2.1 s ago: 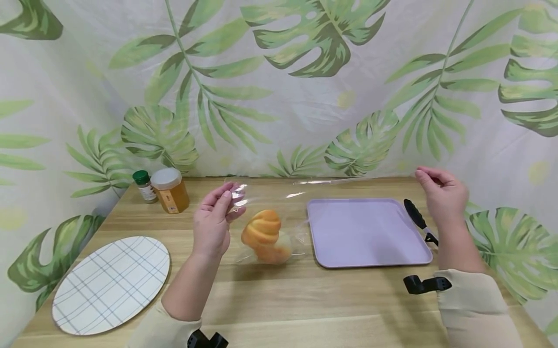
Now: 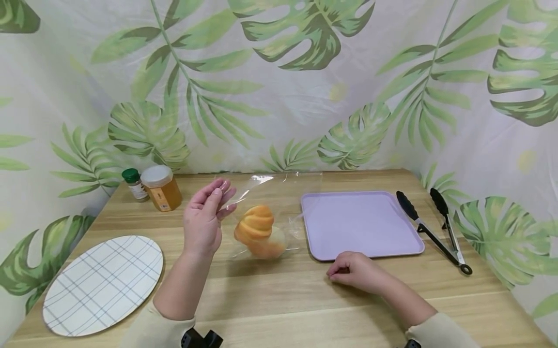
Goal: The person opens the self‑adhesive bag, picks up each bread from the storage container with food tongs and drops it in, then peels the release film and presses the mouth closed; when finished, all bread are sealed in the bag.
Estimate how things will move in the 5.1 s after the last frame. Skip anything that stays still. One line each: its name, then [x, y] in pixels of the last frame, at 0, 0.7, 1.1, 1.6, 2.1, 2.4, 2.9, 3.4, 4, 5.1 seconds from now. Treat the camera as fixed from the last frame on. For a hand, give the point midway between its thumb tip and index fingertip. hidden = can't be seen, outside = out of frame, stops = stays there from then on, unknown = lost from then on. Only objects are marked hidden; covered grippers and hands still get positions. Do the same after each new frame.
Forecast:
right hand: [319, 276] [313, 272] [313, 250] [304, 190] [295, 182] [295, 181] [298, 179] [302, 181] stops

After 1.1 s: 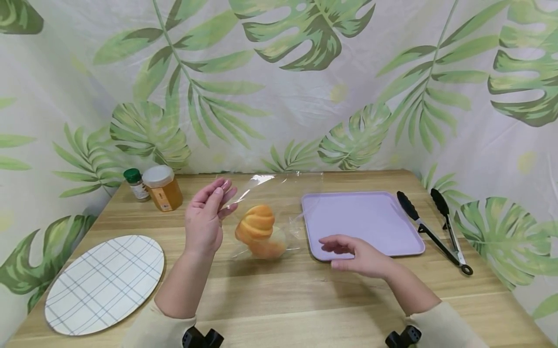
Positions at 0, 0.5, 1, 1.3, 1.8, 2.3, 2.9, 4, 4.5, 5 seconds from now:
left hand: [214, 183] [214, 180] [211, 176] [213, 182] [211, 183] [211, 187] [212, 188] [219, 186] [225, 190] [226, 194]
right hand: [314, 250] [305, 190] [296, 182] [296, 181] [299, 179] [302, 181] [307, 184] [304, 184] [299, 178] [241, 195]

